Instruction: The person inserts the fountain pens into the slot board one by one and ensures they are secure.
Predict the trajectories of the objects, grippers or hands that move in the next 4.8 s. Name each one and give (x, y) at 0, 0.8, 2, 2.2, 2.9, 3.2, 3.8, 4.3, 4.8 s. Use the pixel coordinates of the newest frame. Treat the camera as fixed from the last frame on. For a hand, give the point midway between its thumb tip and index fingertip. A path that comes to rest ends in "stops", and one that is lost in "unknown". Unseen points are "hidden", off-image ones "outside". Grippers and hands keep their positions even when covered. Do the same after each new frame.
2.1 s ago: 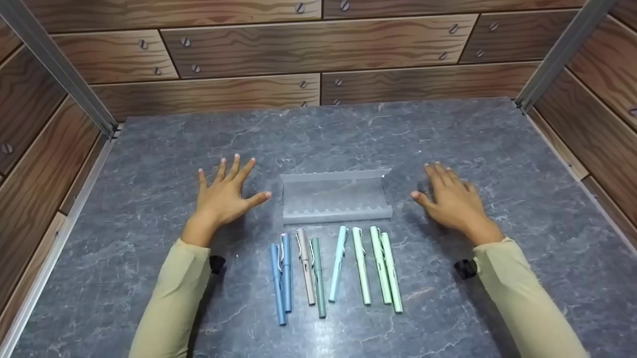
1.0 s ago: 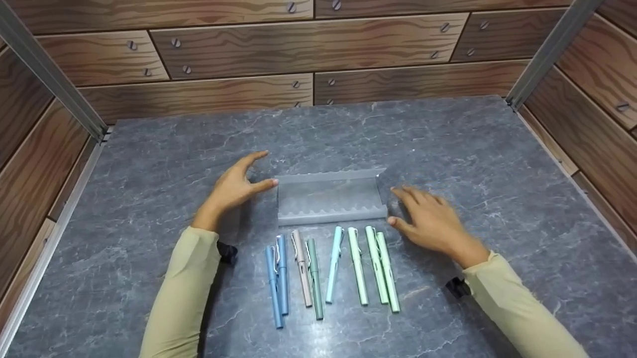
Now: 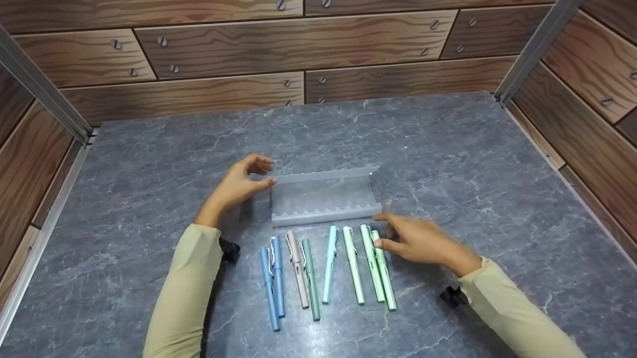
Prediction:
light green fountain pen: (383, 270) (384, 270) (390, 267) (390, 266) (390, 260) (391, 257) (392, 254) (394, 249) (392, 242)
right hand: (380, 235) (380, 247) (382, 246) (381, 245) (382, 237) (383, 235) (386, 232) (388, 228) (388, 220)

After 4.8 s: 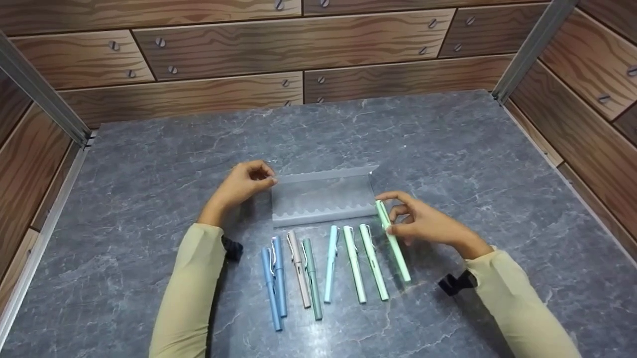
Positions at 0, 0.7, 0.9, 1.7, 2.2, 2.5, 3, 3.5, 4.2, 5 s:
light green fountain pen: (393, 241) (391, 230) (390, 225) (387, 206) (385, 191) (385, 183) (382, 173) (377, 170) (376, 172) (374, 177)
right hand: (388, 219) (389, 209) (387, 205) (390, 187) (390, 173) (391, 167) (389, 158) (385, 156) (383, 159) (382, 167)

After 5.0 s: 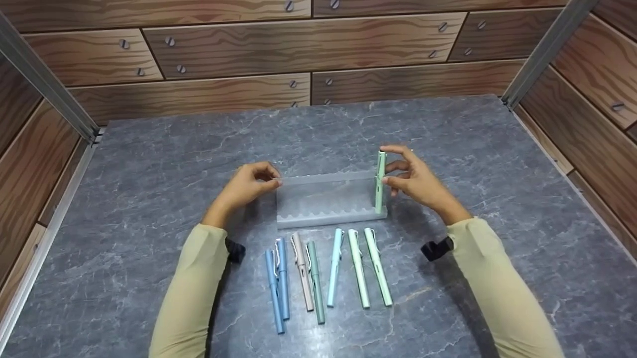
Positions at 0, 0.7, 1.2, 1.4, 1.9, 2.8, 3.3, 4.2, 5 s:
right hand: (389, 171) (387, 170) (387, 168) (387, 167) (388, 166) (397, 171) (389, 189) (379, 211) (378, 228)

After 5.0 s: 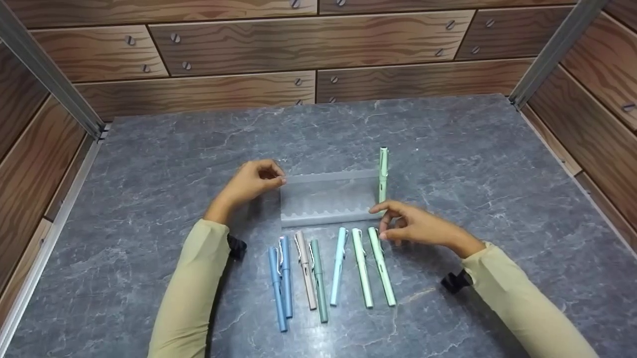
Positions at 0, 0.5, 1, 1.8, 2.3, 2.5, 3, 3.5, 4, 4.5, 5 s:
right hand: (382, 228) (380, 235) (379, 237) (377, 241) (375, 240) (375, 240) (372, 239) stops

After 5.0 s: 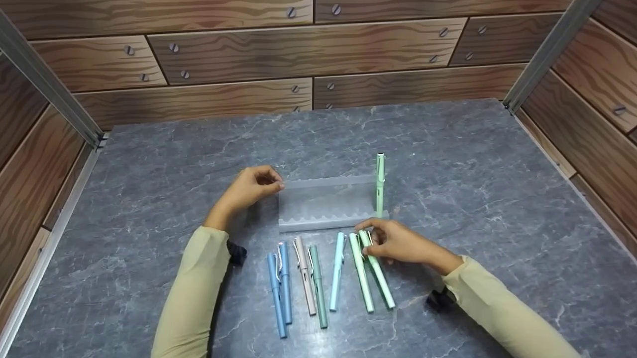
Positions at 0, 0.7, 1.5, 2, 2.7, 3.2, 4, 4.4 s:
light green fountain pen: (377, 268) (381, 258) (385, 245) (386, 233) (384, 222) (380, 210) (376, 198) (375, 196)
right hand: (366, 244) (370, 232) (376, 219) (379, 207) (377, 196) (376, 186) (376, 176) (376, 174)

